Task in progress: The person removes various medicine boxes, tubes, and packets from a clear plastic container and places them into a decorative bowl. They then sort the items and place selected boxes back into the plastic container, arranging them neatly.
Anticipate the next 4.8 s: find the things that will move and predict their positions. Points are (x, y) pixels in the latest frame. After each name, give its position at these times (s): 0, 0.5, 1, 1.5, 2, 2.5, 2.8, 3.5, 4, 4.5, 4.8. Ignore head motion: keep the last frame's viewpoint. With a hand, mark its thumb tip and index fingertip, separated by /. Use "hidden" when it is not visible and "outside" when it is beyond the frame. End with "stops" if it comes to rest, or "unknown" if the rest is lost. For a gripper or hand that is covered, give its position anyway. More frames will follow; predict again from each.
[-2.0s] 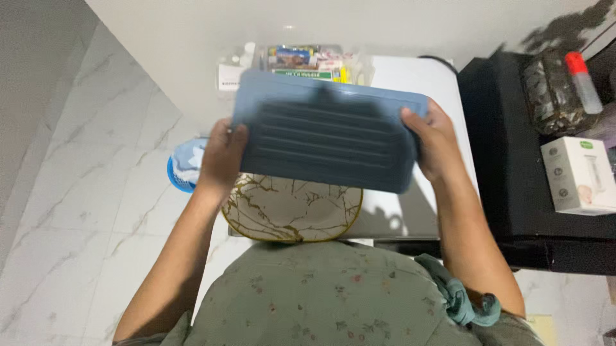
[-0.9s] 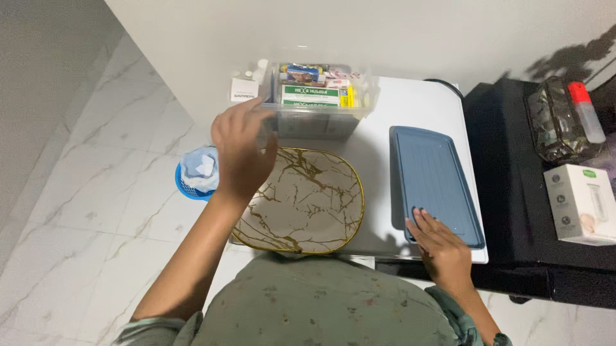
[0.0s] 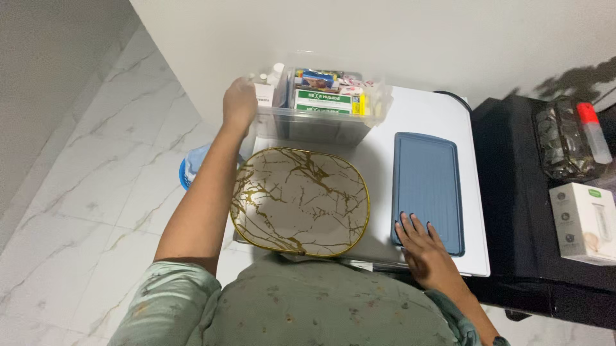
clear plastic container: (316, 104) (319, 109) (327, 115) (329, 120) (329, 120) (330, 119) (326, 116) stops
small orange and blue packets: (317, 80) (317, 80) (316, 104) (340, 176) (332, 202) (323, 215) stops
pink patterned medicine strip: (356, 86) (356, 86) (356, 86) (356, 86) (356, 86) (368, 109) (376, 123) (386, 230) stops
bunch of blue and white sachets: hidden (291, 122) (291, 122) (291, 122) (291, 122) (291, 122) (291, 122) (291, 122) (288, 129) (296, 124) (300, 199)
left hand: (247, 84)/(251, 82) (249, 116)/(250, 96) (254, 122)/(254, 101) (255, 124)/(255, 104) (255, 123)/(257, 102) (256, 124)/(257, 103) (252, 121)/(256, 101) (250, 120)/(254, 99) (249, 120)/(255, 100) (248, 120)/(251, 101) (252, 118)/(251, 98)
right hand: (406, 254)/(397, 225) (357, 121)/(358, 103) (331, 105)/(324, 98) (356, 173)/(353, 163) (337, 202)/(339, 183) (352, 124)/(362, 100) (369, 120)/(367, 111) (390, 187)/(399, 174) (294, 112)/(286, 114) (310, 104)/(317, 109) (339, 176)/(339, 185)

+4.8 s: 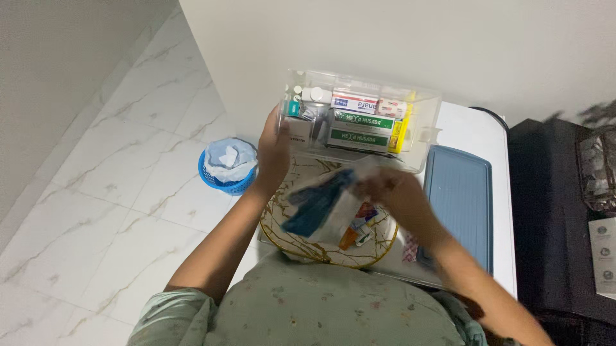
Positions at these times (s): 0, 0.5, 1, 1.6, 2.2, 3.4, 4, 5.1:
pair of green and white boxes: (361, 131) (361, 131) (352, 125) (368, 94) (446, 193) (424, 189) stops
bunch of blue fever patch packets: hidden hidden hidden hidden (353, 124) (353, 124) (340, 123) (356, 208)
left hand: (286, 120)/(285, 100) (287, 118)/(288, 99) (289, 116)/(292, 95) (287, 108)/(290, 88) (289, 99)/(291, 82) (287, 107)/(291, 91) (288, 110)/(291, 91) (288, 104)/(287, 87)
right hand: (366, 183)/(365, 192) (364, 172)/(368, 170) (364, 142)/(346, 101) (380, 130)/(391, 73) (465, 191)/(452, 197) (457, 159)/(483, 145) (357, 140)/(344, 128) (356, 250)/(336, 204)

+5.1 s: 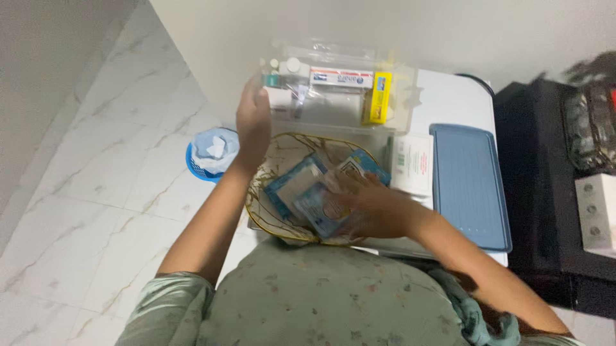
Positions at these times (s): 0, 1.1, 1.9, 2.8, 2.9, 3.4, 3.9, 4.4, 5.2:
tall white medicine box: (279, 100) (309, 89) (489, 106) (455, 81) stops
white Anara box: (342, 79) (342, 79) (342, 79) (342, 79) (337, 82) (368, 53) (428, 166) (443, 173) (443, 173)
white medicine bottle: (294, 68) (294, 68) (294, 68) (294, 68) (294, 68) (294, 68) (294, 68) (294, 68) (298, 108)
left hand: (261, 89)/(259, 71) (252, 86)/(264, 71) (261, 73)/(263, 68) (262, 89)/(264, 73) (262, 92)/(264, 75) (260, 88)/(261, 73) stops
right hand: (344, 235)/(320, 190) (323, 92)/(313, 55) (503, 100)/(533, 67) (363, 79)/(367, 68) (340, 89)/(346, 70) (379, 81)/(388, 55) (428, 173)/(451, 159) (372, 96)/(373, 78) (313, 125)/(294, 97)

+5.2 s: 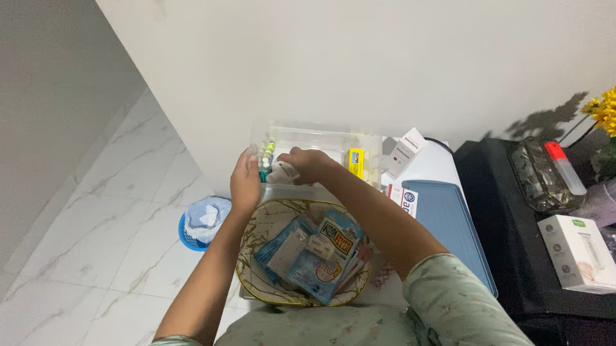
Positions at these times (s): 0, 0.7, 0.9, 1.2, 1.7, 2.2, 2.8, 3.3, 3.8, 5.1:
white medicine bottle: (284, 172) (354, 149) (378, 173) (431, 145) (412, 156) (395, 175) stops
yellow medicine box: (356, 163) (356, 163) (356, 163) (356, 163) (356, 163) (356, 163) (348, 177) (336, 170) (406, 153) (407, 209)
right hand: (298, 186)/(281, 163) (365, 147)/(343, 145) (383, 174)/(366, 177) (435, 149)/(433, 147) (407, 161)/(416, 145) (394, 184)/(397, 168) (345, 157)/(350, 148) (339, 165)/(342, 143) (424, 145)/(431, 134) (278, 185)/(265, 173)

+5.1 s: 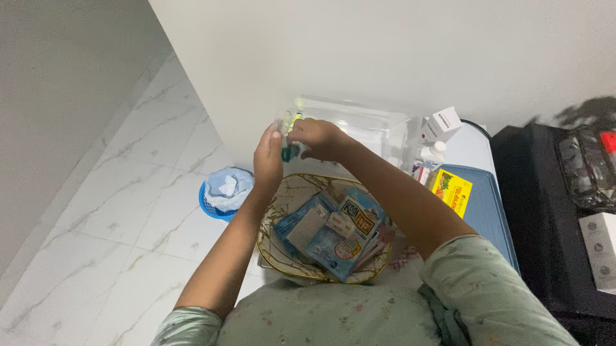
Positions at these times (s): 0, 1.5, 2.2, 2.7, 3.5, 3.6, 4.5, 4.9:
clear plastic container: (346, 142) (347, 143) (350, 141) (352, 144) (349, 142) (348, 143) (339, 140) (335, 134)
small teal bottle: (288, 151) (323, 205) stops
bunch of small blue and green tubes: (295, 121) (295, 121) (297, 138) (316, 121) (331, 238) stops
right hand: (304, 158)/(292, 144) (306, 181)/(309, 177) (297, 157)/(304, 149) (317, 138)/(320, 143) (335, 151)/(335, 155) (335, 151)/(334, 150) (314, 187)/(312, 184) (334, 177)/(331, 175)

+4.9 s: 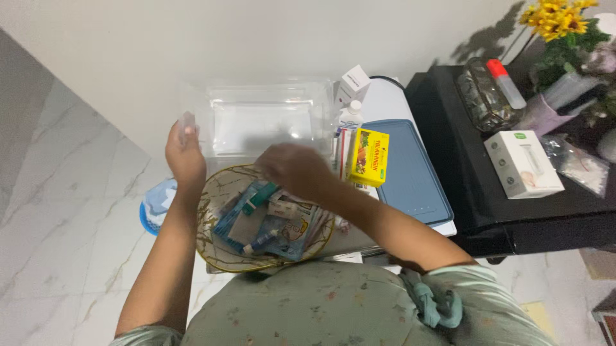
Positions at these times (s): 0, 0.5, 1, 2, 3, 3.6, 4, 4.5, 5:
clear plastic container: (262, 123) (213, 91) (127, 103) (134, 123) (253, 108) (256, 117) (245, 123) stops
white Anara box: (346, 156) (346, 156) (346, 156) (346, 156) (346, 156) (346, 156) (346, 156) (336, 170) (343, 174)
yellow medicine box: (370, 157) (370, 157) (370, 157) (370, 157) (370, 157) (370, 157) (370, 157) (351, 168) (361, 165)
left hand: (191, 128)/(189, 117) (124, 122)/(121, 107) (55, 164)/(80, 141) (65, 155)/(94, 148) (176, 103)/(172, 81) (189, 116)/(186, 98) (175, 136)/(164, 116) (337, 180)/(339, 168) (331, 182)/(335, 171)
right hand: (264, 167)/(261, 166) (303, 73)/(310, 53) (178, 82)/(191, 60) (117, 171)/(128, 155) (312, 72)/(325, 83) (311, 88)/(326, 95) (367, 127)/(386, 113) (360, 163)/(362, 167) (372, 165)/(369, 165)

